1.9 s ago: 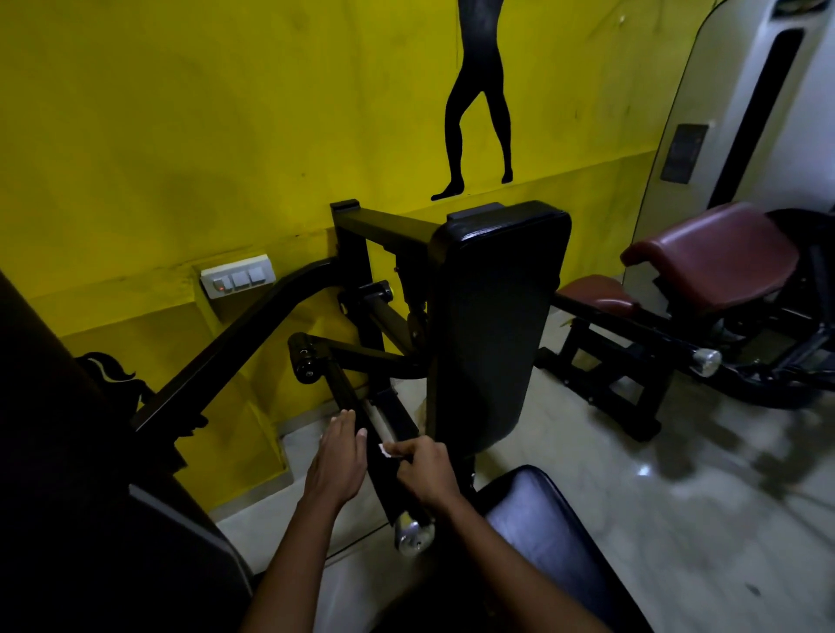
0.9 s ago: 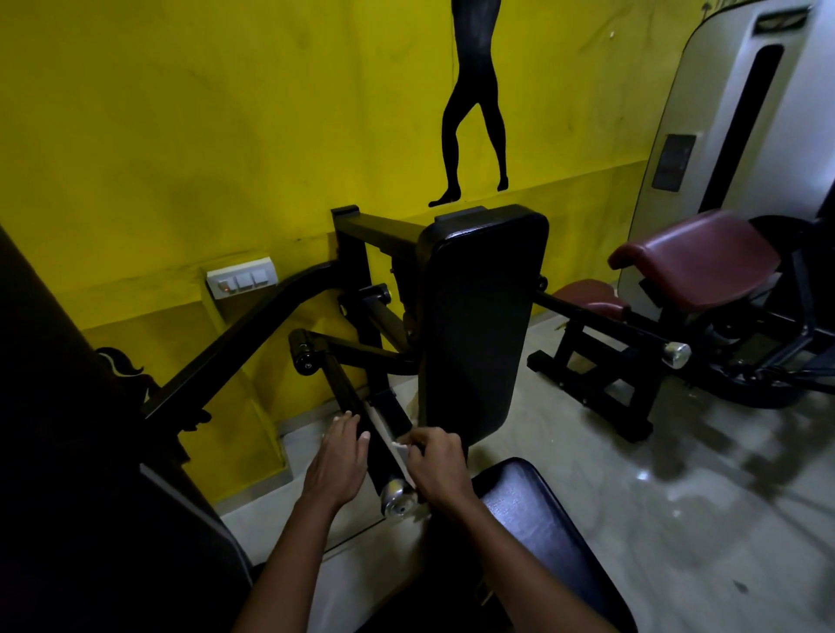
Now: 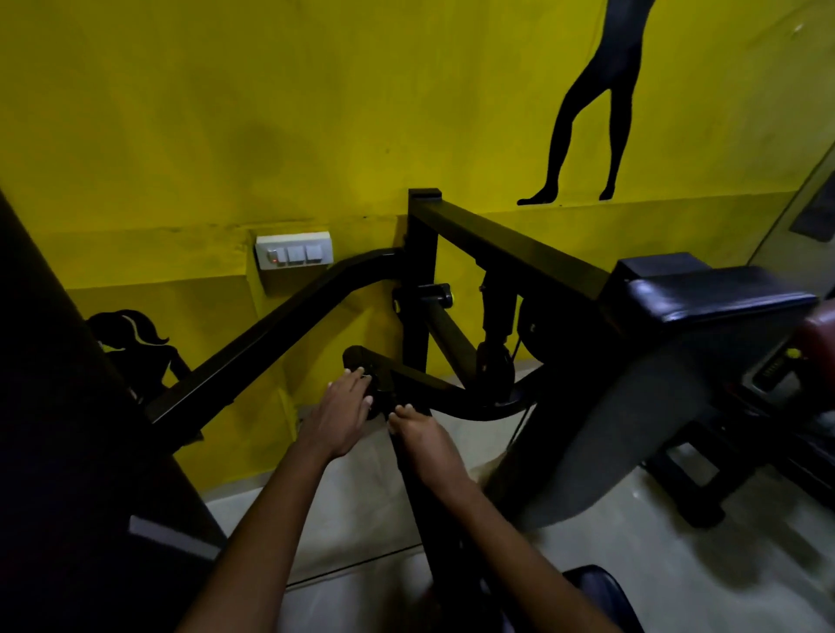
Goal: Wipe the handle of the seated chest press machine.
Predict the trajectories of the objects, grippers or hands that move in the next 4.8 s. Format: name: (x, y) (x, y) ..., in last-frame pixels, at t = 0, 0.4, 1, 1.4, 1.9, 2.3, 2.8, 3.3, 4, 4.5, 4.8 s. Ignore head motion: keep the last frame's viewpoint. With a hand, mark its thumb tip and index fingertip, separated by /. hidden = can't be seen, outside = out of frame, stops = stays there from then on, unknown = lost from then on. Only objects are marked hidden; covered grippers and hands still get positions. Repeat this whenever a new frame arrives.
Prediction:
small white wipe: (393, 415) (394, 429) (395, 452) (396, 468) (418, 545) (438, 601) hidden hidden hidden (394, 428) (403, 464)
left hand: (367, 392)/(367, 370) (386, 385)/(397, 370) (397, 397)/(405, 383) (410, 422)/(407, 399) (431, 472)/(422, 438) (444, 519)/(434, 476) (451, 554)/(440, 504) (413, 472)/(407, 437) (376, 379)/(385, 366) (397, 401)/(399, 380) (413, 421)/(411, 403)
right hand: (404, 436)/(389, 415) (387, 426)/(380, 405) (387, 454)/(391, 448) (395, 499)/(399, 497) (422, 583)/(419, 574) outside/(434, 632) outside (456, 589)/(434, 571) (384, 449)/(381, 434) (402, 494)/(401, 491) (403, 501)/(403, 489)

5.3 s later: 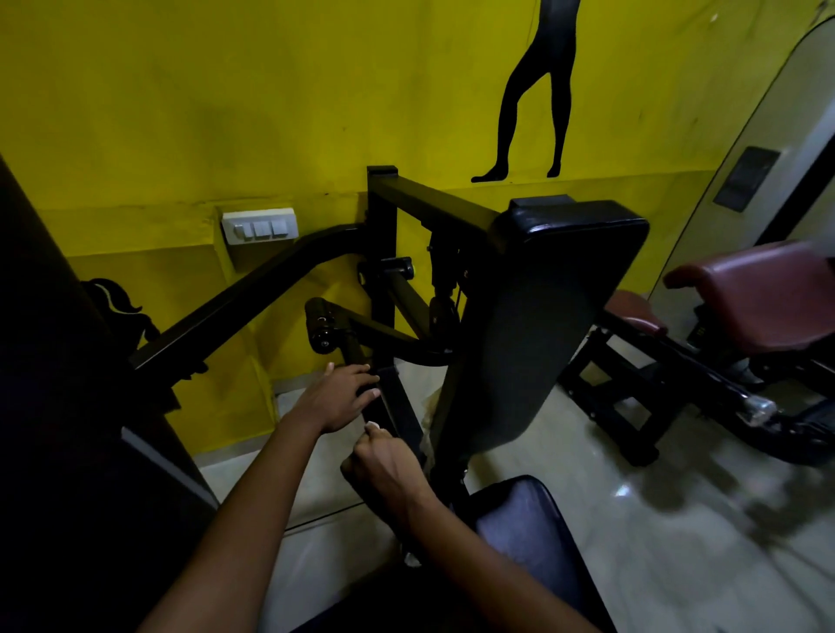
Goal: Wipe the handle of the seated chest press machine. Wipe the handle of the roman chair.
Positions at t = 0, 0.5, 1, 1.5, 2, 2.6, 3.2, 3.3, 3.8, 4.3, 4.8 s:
small white wipe: (372, 426) (387, 466) (413, 490) (443, 518) outside hidden hidden hidden hidden hidden hidden
left hand: (376, 387)/(377, 373) (386, 420)/(385, 399) (390, 470)/(390, 430) (357, 543)/(343, 475) outside unknown
right hand: (371, 463)/(370, 477) (383, 492)/(377, 500) (410, 550)/(400, 549) (442, 535)/(432, 518) outside unknown

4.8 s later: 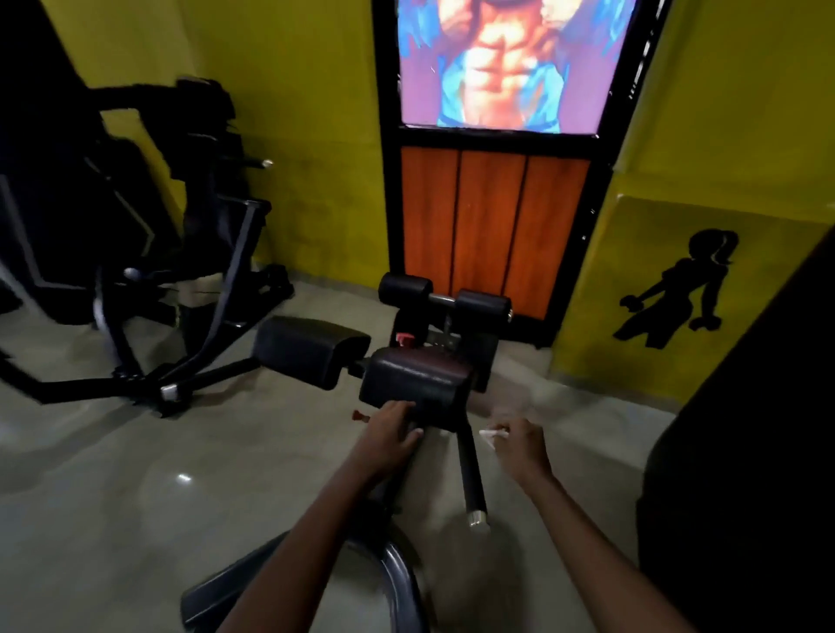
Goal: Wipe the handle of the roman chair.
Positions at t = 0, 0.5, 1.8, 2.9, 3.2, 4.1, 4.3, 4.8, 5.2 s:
small white wipe: (492, 435) (469, 416) (468, 478) (464, 430) (465, 450) (483, 445) (481, 432) (477, 444) (482, 478)
left hand: (419, 433)/(413, 406) (428, 403)/(431, 371) (428, 411)/(430, 371) (425, 403)/(429, 369) (426, 408)/(427, 373) (433, 411)/(438, 372) (439, 411)/(441, 373) (443, 413)/(440, 374) (443, 419)/(441, 372)
right hand: (491, 439)/(485, 443) (477, 421)/(467, 422) (470, 481)/(466, 472) (469, 437)/(465, 435) (466, 456)/(465, 448) (490, 453)/(482, 438) (485, 435)/(481, 425) (483, 449)/(480, 439) (488, 489)/(481, 472)

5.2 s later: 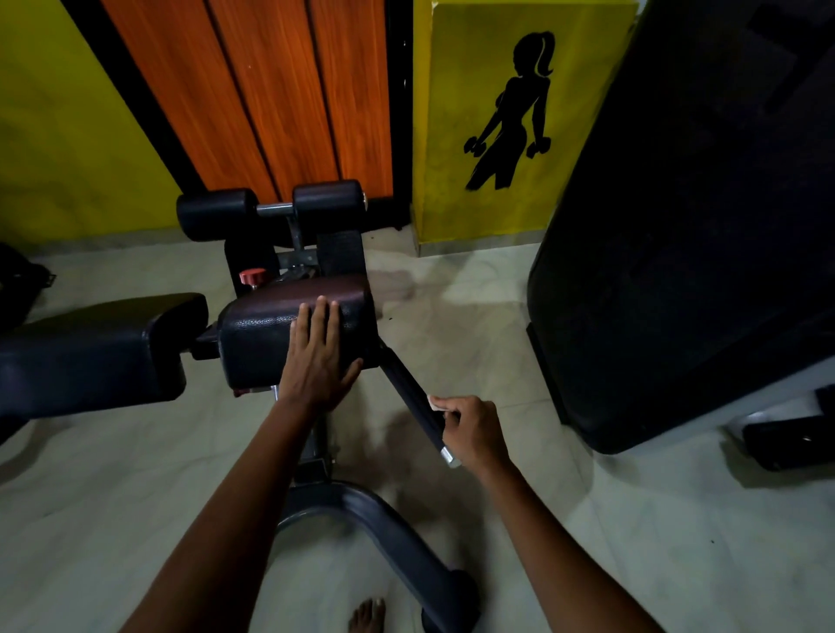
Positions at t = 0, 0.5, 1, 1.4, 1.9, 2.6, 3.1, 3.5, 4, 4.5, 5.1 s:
small white wipe: (436, 403) (442, 380) (402, 354) (434, 395) (448, 392) (384, 368) (386, 367) (387, 366) (390, 365) (388, 364) (414, 420)
left hand: (360, 360)/(330, 304) (357, 372)/(339, 309) (364, 356)/(344, 302) (362, 351)/(343, 298) (356, 351)/(343, 302) (351, 347)/(338, 299) (349, 350)/(335, 299) (348, 356)/(335, 298) (342, 361)/(333, 309) (345, 362)/(332, 309) (341, 379)/(334, 324)
right hand: (449, 411)/(431, 396) (452, 382)/(438, 369) (412, 360)/(401, 349) (431, 394)/(432, 390) (459, 384)/(453, 395) (408, 397)/(398, 392) (428, 434)/(416, 428) (450, 446)/(438, 447) (407, 395)/(411, 404) (420, 417)/(411, 409) (437, 428)/(427, 427)

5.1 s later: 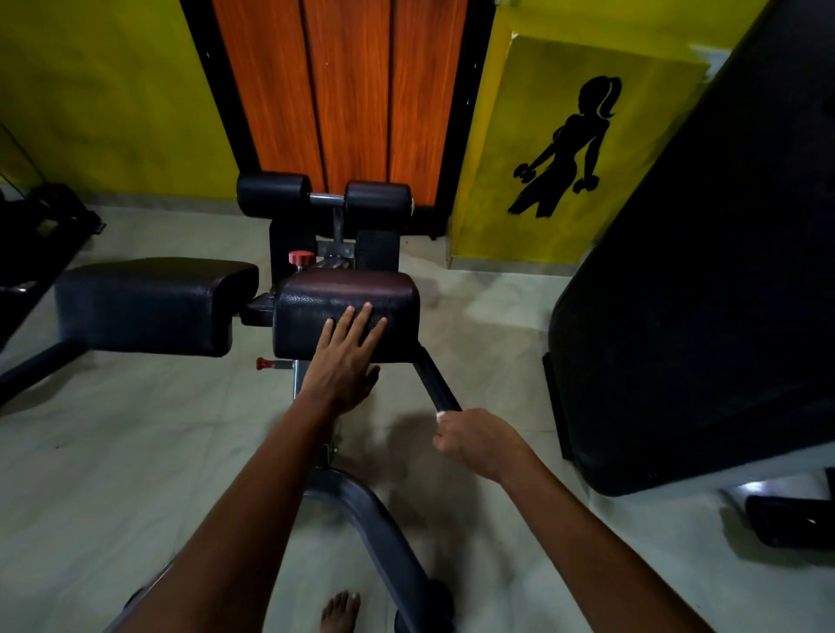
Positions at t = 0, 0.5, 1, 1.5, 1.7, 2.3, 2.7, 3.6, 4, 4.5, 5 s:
small white wipe: (440, 418) (415, 304) (92, 245) outside outside outside (18, 144) hidden hidden (80, 325) outside
left hand: (378, 366)/(382, 314) (344, 342)/(332, 302) outside outside outside outside outside (69, 224)/(102, 231) (48, 268)/(72, 287) (65, 285)/(89, 313) (61, 283)/(87, 310)
right hand: (461, 430)/(451, 427) (435, 299)/(421, 304) (103, 236)/(98, 248) outside outside outside (6, 147)/(23, 158) (17, 292)/(43, 294) outside (65, 316)/(82, 329) outside

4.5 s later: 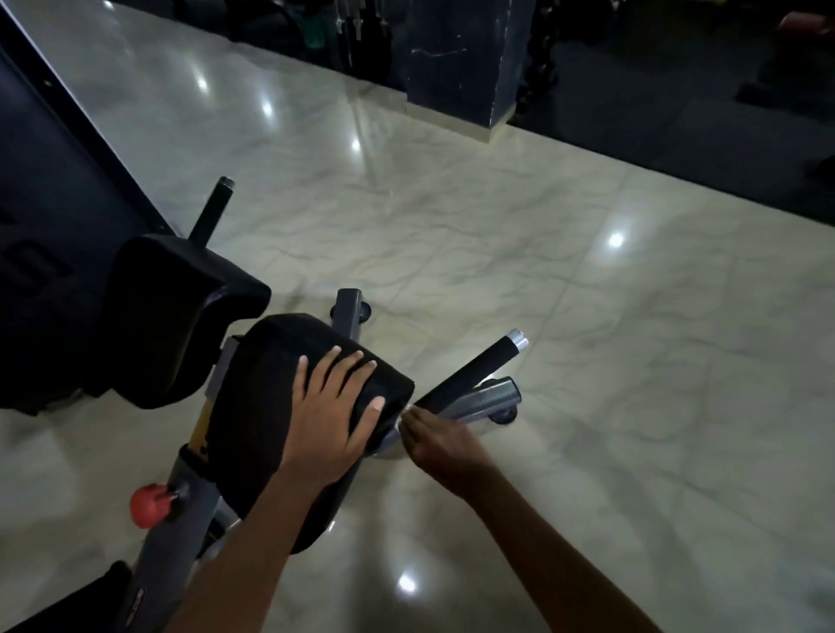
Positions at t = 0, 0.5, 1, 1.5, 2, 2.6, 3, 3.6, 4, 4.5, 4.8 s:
small white wipe: (402, 416) (514, 342) (432, 399) hidden hidden hidden (489, 349) (486, 372) (438, 412) (502, 370) (439, 420)
left hand: (376, 396)/(370, 364) (378, 401)/(371, 369) (381, 400)/(373, 368) (379, 400)/(371, 370) (379, 400)/(371, 370) (379, 400)/(372, 369) (383, 402)/(375, 372) (375, 412)/(384, 381) stops
right hand: (411, 431)/(408, 429) (524, 376)/(512, 359) (441, 407)/(437, 407) (453, 395)/(445, 395) (519, 384)/(503, 375) (484, 377)/(483, 382) (511, 364)/(496, 360) (483, 387)/(482, 388) (433, 417)/(441, 414) (496, 382)/(502, 379) (434, 429)/(439, 422)

